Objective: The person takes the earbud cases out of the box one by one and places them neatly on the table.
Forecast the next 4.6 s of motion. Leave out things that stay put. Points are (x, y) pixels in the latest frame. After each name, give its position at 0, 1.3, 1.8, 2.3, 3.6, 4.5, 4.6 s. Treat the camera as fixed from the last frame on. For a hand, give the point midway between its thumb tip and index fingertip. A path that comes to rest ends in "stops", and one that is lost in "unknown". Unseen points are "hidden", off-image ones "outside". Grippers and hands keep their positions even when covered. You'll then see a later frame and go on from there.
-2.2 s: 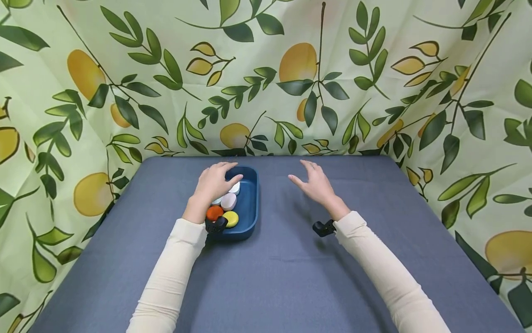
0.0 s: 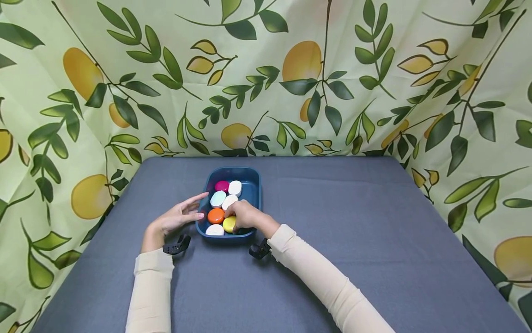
yellow round earbud case: (230, 224) (283, 189) (287, 194) stops
right hand: (229, 227) (284, 190) (290, 194) (290, 192) (227, 222) (224, 238) (225, 239)

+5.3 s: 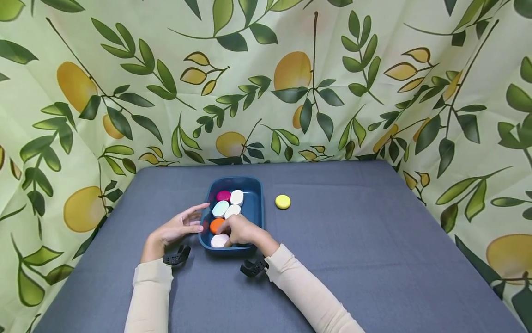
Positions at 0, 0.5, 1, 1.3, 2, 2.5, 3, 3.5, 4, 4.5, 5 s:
pale pink round earbud case: (219, 240) (227, 229) (257, 210) (277, 202) (297, 199) stops
right hand: (222, 244) (227, 231) (259, 212) (280, 204) (300, 200) (304, 200) (303, 201) (301, 202) (297, 193) (282, 195) (248, 215)

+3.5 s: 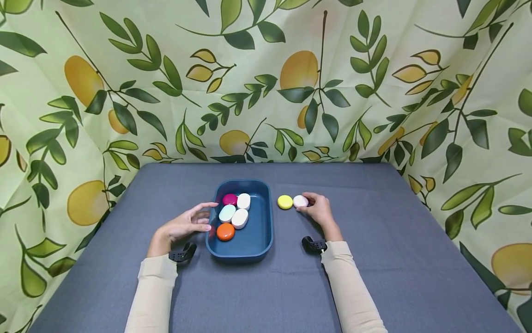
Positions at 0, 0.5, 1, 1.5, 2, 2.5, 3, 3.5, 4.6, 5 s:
orange round earbud case: (225, 231) (225, 231) (225, 231) (225, 231) (225, 231) (225, 233) (225, 240) (224, 243) (243, 229) (261, 214)
right hand: (303, 203) (301, 194) (285, 195) (251, 214) (227, 238) (223, 240) (224, 243) (224, 247) (243, 231) (263, 216)

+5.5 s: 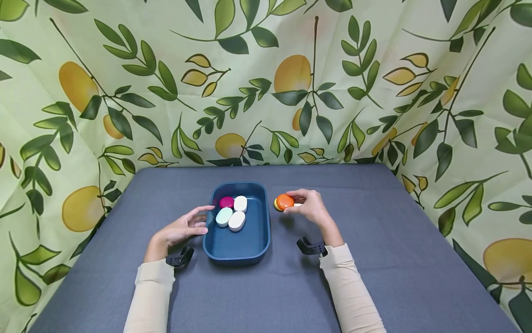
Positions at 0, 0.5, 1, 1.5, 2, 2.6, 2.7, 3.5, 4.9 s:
orange round earbud case: (284, 202) (303, 198) (315, 200) stops
right hand: (288, 204) (308, 199) (320, 201) (317, 204) (318, 201) (304, 194) (300, 195) (273, 202) (236, 226)

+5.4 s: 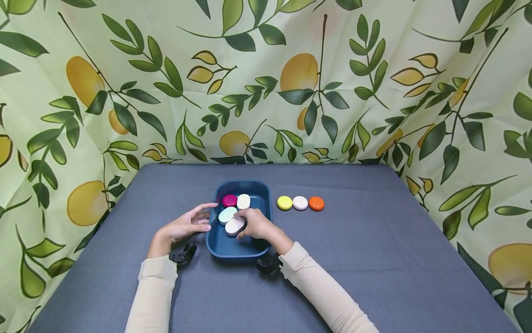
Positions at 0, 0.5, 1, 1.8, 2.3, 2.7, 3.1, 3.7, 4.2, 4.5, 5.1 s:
white oval earbud case: (234, 226) (232, 229) (230, 229) (260, 212) (284, 207) (287, 213) stops
right hand: (236, 229) (235, 232) (234, 233) (265, 216) (290, 211) (293, 217) (291, 218) (286, 208) (268, 203) (254, 201) (229, 212)

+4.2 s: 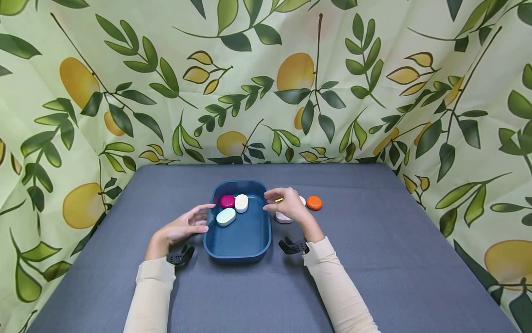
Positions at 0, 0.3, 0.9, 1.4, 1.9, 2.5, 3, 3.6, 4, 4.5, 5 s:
mint oval earbud case: (225, 216) (225, 216) (225, 217) (225, 220) (225, 220) (229, 214) (246, 207) (284, 206) (301, 208) (307, 213) (305, 215)
right hand: (266, 203) (251, 201) (226, 213) (227, 218) (229, 221) (233, 215) (251, 209) (290, 207) (307, 210) (313, 214) (311, 217)

